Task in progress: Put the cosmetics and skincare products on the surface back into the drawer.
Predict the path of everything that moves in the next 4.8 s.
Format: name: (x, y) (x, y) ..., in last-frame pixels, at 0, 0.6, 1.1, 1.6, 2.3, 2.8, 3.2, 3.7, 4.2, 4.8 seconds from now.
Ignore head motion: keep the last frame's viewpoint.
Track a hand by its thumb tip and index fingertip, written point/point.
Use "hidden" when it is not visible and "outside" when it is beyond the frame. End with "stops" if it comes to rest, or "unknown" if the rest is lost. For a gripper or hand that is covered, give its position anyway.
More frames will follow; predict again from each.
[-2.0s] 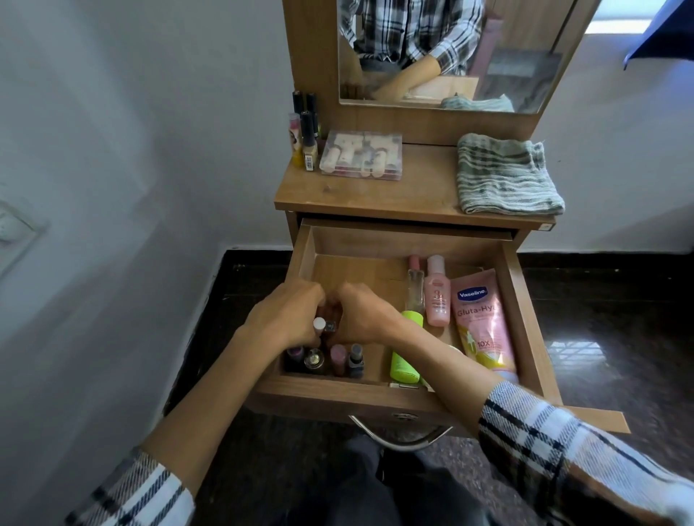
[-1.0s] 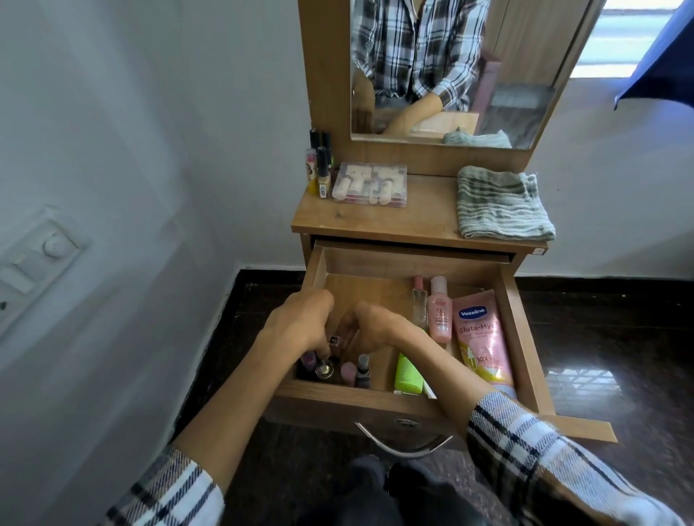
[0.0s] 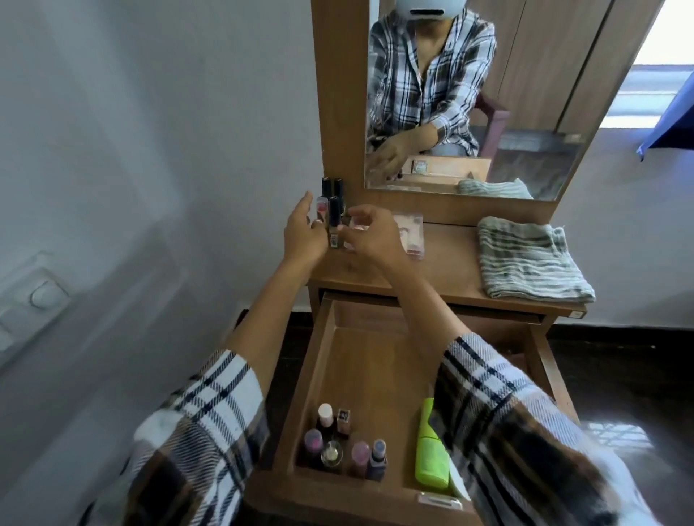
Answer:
yellow bottle with pink cap: (322, 213) (323, 227) (356, 303) (363, 402) (361, 409) (359, 405) (358, 417) stops
beige nail polish with black cap: (334, 224) (336, 229) (375, 310) (380, 400) (380, 412) (380, 412) (378, 417) stops
nail polish with wide black cap: hidden hidden (324, 218) (324, 218) (324, 218) (324, 218) (324, 218) (324, 218) (325, 215) (338, 301)
dark red nail polish with black cap: hidden hidden (339, 219) (339, 219) (339, 219) (339, 219) (339, 219) (339, 219) (338, 216) (354, 294)
left hand: (321, 218)/(308, 193) (325, 218)/(328, 215) (355, 300)/(367, 288) (353, 405)/(376, 381) (359, 415)/(370, 394) (355, 422)/(363, 395) (361, 436)/(369, 399) (324, 230)/(315, 198) (328, 215)/(326, 207) (339, 310)/(346, 287)
right hand: (339, 228)/(347, 215) (335, 221)/(340, 209) (372, 299)/(371, 282) (389, 399)/(380, 371) (385, 414)/(378, 393) (401, 419)/(381, 392) (416, 406)/(391, 377) (355, 229)/(356, 212) (335, 212)/(341, 201) (355, 299)/(349, 286)

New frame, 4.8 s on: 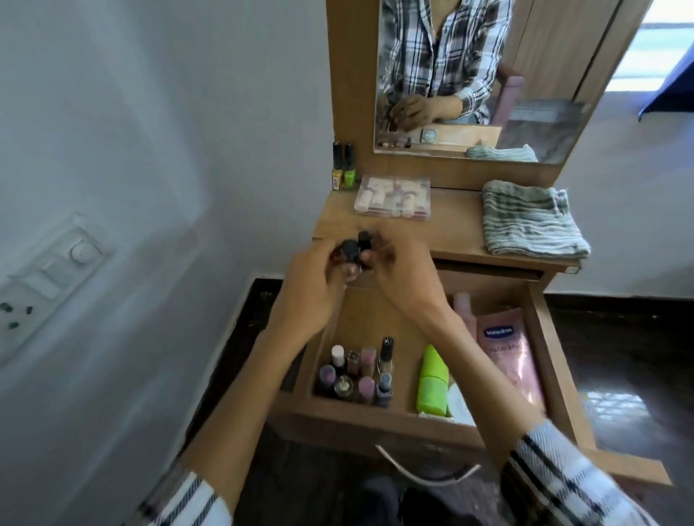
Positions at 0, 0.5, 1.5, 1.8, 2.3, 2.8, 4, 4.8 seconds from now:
nail polish with wide black cap: (349, 256) (352, 311) (343, 335) stops
dark red nail polish with black cap: (364, 248) (366, 311) (360, 338) stops
yellow nail polish with black cap: (337, 168) (337, 168) (337, 168) (337, 168) (337, 168) (337, 168) (412, 341) (411, 387)
green nail polish with black cap: (349, 168) (349, 168) (349, 168) (349, 168) (349, 168) (349, 168) (429, 335) (408, 353)
left hand: (351, 263)/(357, 242) (343, 316)/(360, 290) (353, 341)/(347, 326) (354, 342)/(348, 325) (351, 318)/(349, 295) (320, 177)/(313, 161) (425, 351)/(417, 338) (424, 389)/(411, 369)
right hand: (365, 253)/(360, 241) (358, 317)/(359, 305) (359, 345)/(356, 330) (353, 346)/(359, 335) (353, 314)/(357, 294) (369, 171)/(378, 151) (429, 327)/(435, 318) (414, 361)/(410, 347)

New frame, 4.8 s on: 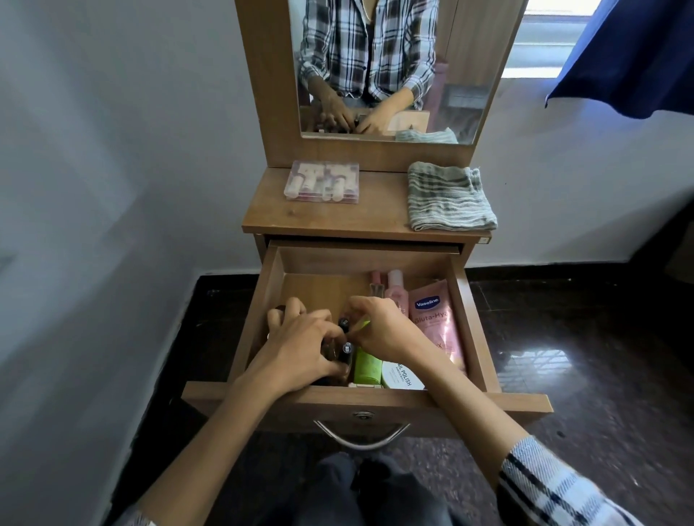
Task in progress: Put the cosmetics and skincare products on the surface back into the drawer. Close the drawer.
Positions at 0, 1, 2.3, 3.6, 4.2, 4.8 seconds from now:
clear plastic cosmetics case: (322, 182) (322, 182) (325, 186) (328, 289) (330, 295) (322, 311)
left hand: (356, 361)/(345, 344) (354, 372)/(347, 351) (302, 189)/(296, 186) (294, 283)/(298, 288) (300, 285)/(298, 285) (209, 377)/(166, 348)
right hand: (348, 336)/(344, 323) (354, 346)/(344, 324) (344, 183)/(358, 190) (346, 303)/(353, 295) (347, 307)/(358, 298) (523, 395)/(539, 363)

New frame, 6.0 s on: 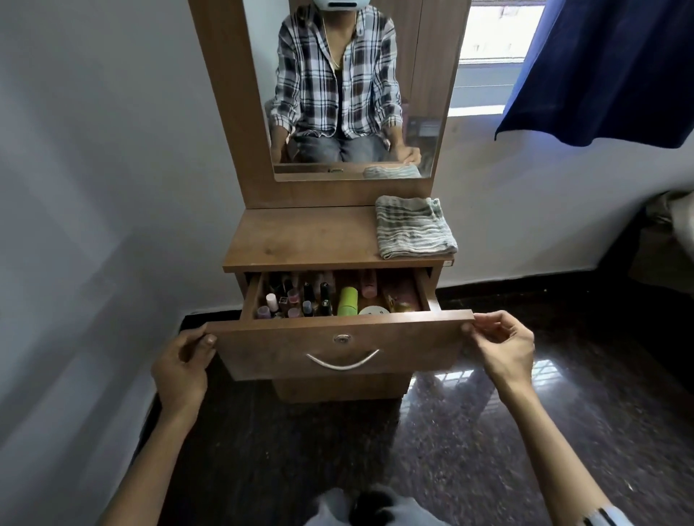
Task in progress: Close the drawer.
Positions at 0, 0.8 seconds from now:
wooden drawer with metal handle: (342, 318) (339, 289)
left hand: (208, 337)/(205, 326) (230, 280)/(232, 280)
right hand: (461, 324)/(470, 322) (439, 273)/(447, 271)

